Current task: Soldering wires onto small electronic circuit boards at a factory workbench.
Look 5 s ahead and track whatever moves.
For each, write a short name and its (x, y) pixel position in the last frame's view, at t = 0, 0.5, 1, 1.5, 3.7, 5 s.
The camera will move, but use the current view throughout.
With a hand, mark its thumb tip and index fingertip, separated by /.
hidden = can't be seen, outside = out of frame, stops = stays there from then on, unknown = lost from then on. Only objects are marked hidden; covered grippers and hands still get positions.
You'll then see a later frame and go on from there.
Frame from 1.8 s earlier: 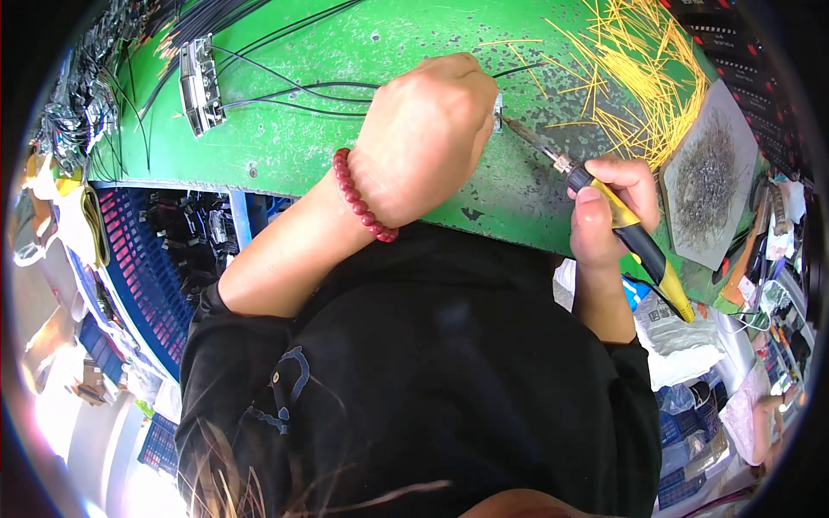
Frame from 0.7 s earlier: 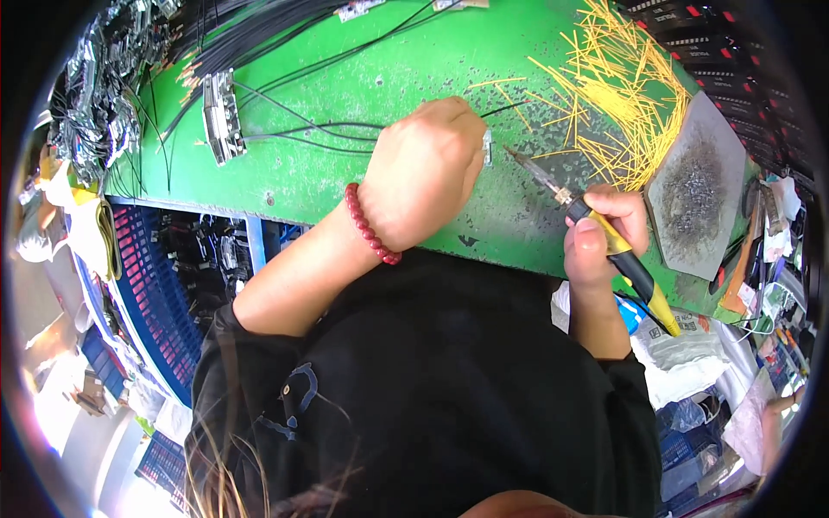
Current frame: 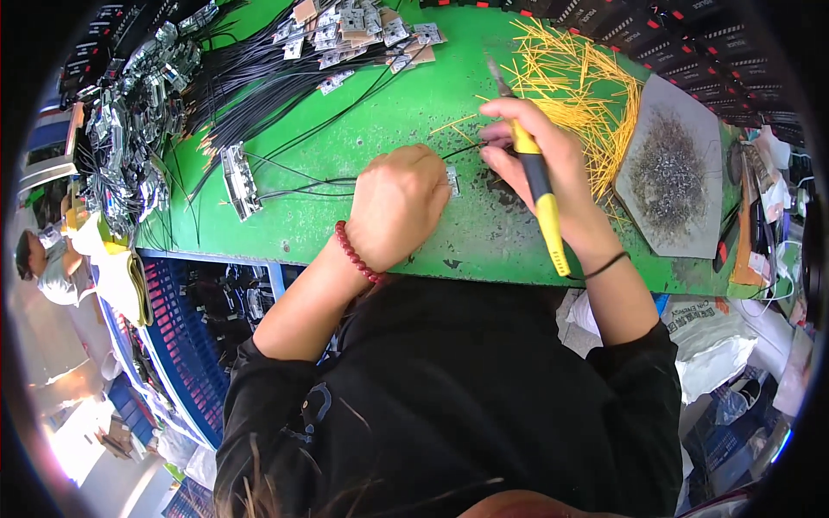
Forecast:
yellow and black soldering iron: (532, 162) (518, 195) (535, 211) (525, 199) (565, 229) (565, 228)
left hand: (438, 184)/(434, 181) (453, 178)/(447, 168) (448, 189)/(443, 188) (447, 198)/(443, 194) (441, 178)/(435, 178) (442, 175)/(432, 177)
right hand: (490, 145)/(490, 110) (479, 167)/(482, 141) (484, 179)/(491, 157) (471, 188)/(485, 148) (525, 218)/(536, 199) (525, 214)/(537, 196)

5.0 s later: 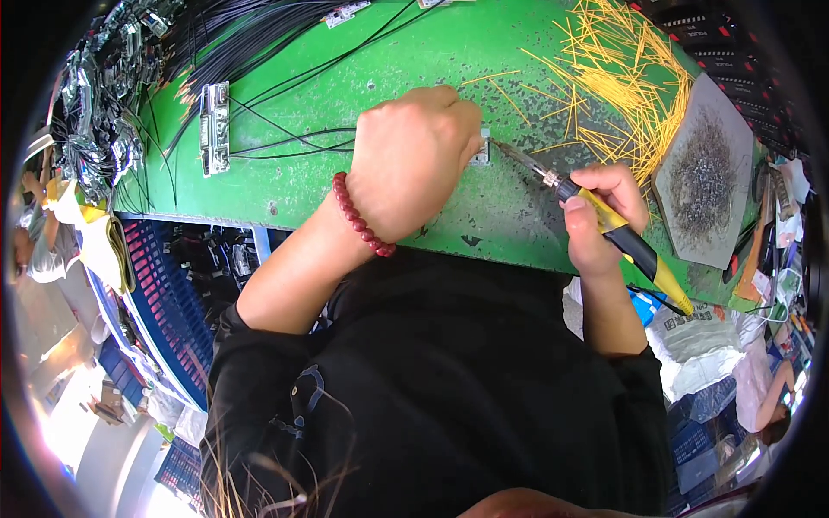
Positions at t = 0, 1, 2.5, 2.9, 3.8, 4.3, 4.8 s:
yellow and black soldering iron: (606, 221) (609, 223) (621, 208) (588, 191) (591, 203) (578, 210) (598, 170)
left hand: (469, 136)/(457, 136) (475, 132)/(462, 130) (427, 101)/(414, 94) (478, 146)/(474, 134) (477, 161)/(468, 153) (472, 171)/(467, 169) (467, 188)/(462, 188)
right hand: (565, 197)/(578, 178) (574, 204)/(582, 182) (573, 171)/(585, 132) (520, 133)/(555, 95) (520, 155)/(554, 123) (502, 170)/(529, 122) (518, 140)/(526, 96)

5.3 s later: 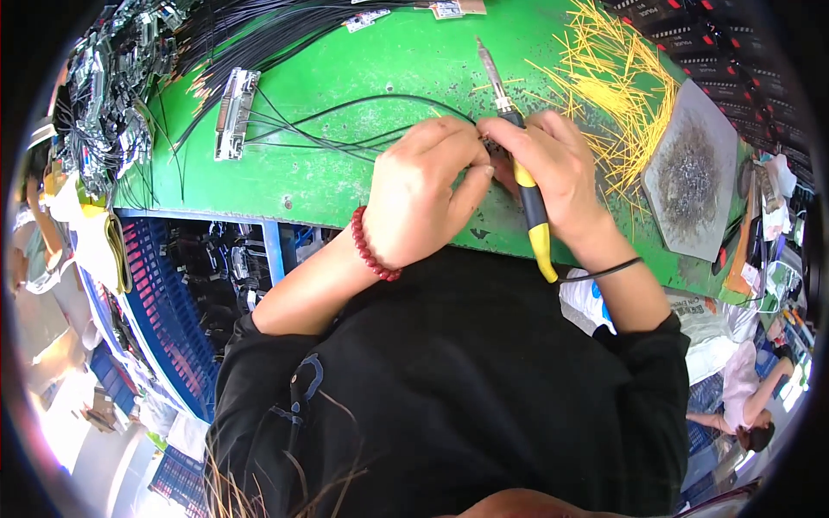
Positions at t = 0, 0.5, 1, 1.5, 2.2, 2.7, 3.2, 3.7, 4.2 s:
yellow and black soldering iron: (525, 175) (626, 219) (679, 270) (702, 278) (704, 269) (626, 246) (601, 231) (602, 234) (607, 234)
long silver module with thin black wires: (236, 114) (241, 110) (274, 99) (293, 98) (281, 104) (250, 111) (246, 109) (244, 111) (251, 107)
left hand: (480, 168)/(477, 163) (475, 156)/(474, 153) (469, 154)/(473, 152) (463, 155)/(464, 153) (464, 155)/(462, 151) (481, 155)/(478, 154) stops
right hand: (498, 163)/(478, 131) (596, 193)/(603, 148) (675, 249)/(679, 229) (701, 243)/(705, 241) (700, 238)/(703, 235) (605, 232)/(613, 213) (570, 220)/(582, 200) (575, 222)/(588, 201) (577, 219)/(589, 199)

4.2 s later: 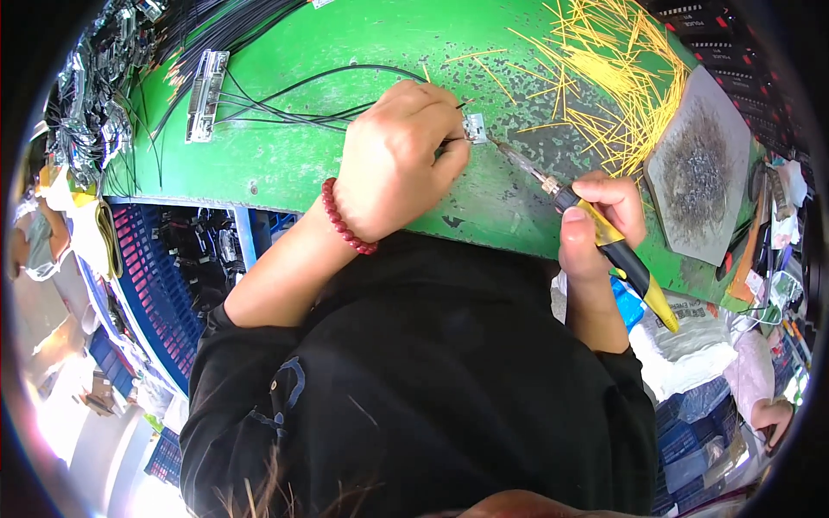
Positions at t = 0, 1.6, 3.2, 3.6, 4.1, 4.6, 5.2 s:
yellow and black soldering iron: (600, 229) (594, 226) (597, 226) (599, 226) (598, 220) (594, 211) (576, 174)
right hand: (564, 210)/(580, 188) (556, 208)/(575, 186) (563, 209)/(579, 185) (562, 206)/(577, 184) (562, 200)/(576, 181) (557, 192)/(569, 173) (526, 132)/(519, 113)

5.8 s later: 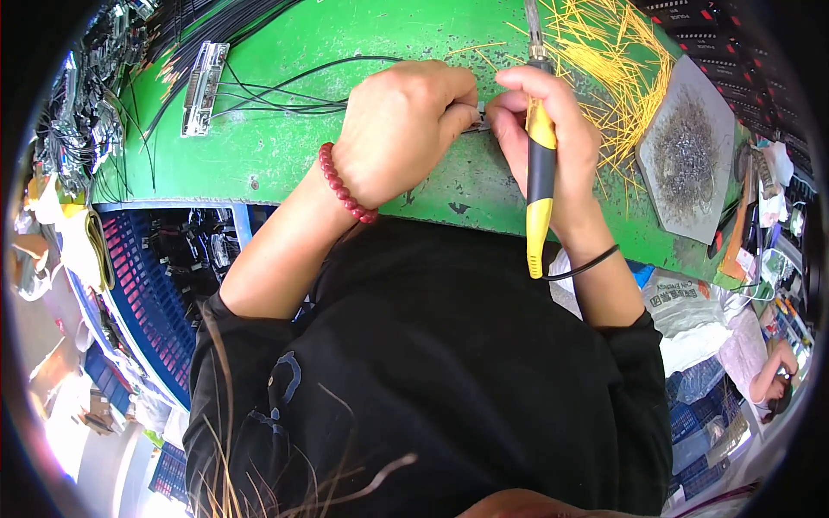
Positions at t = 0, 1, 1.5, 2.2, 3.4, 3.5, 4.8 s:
yellow and black soldering iron: (540, 136) (573, 153) (701, 280) (700, 286) (708, 282) (704, 274) (598, 198)
small square circuit board with black cable: (479, 118) (478, 114) (457, 114) (452, 112) (453, 112) (464, 112) (481, 116)
long silver module with thin black wires: (203, 89) (204, 90) (248, 71) (265, 69) (252, 79) (248, 77) (210, 83)
left hand: (468, 114)/(458, 103) (457, 114)/(450, 109) (438, 117)/(434, 112) (437, 113)/(429, 110) (434, 112)/(429, 109) (447, 112)/(443, 109) (459, 116)/(456, 113)
right hand: (495, 113)/(500, 77) (523, 112)/(532, 85) (700, 248)/(708, 238) (701, 259)/(704, 256) (706, 252)/(709, 250) (703, 251)/(706, 246) (563, 183)/(575, 162)

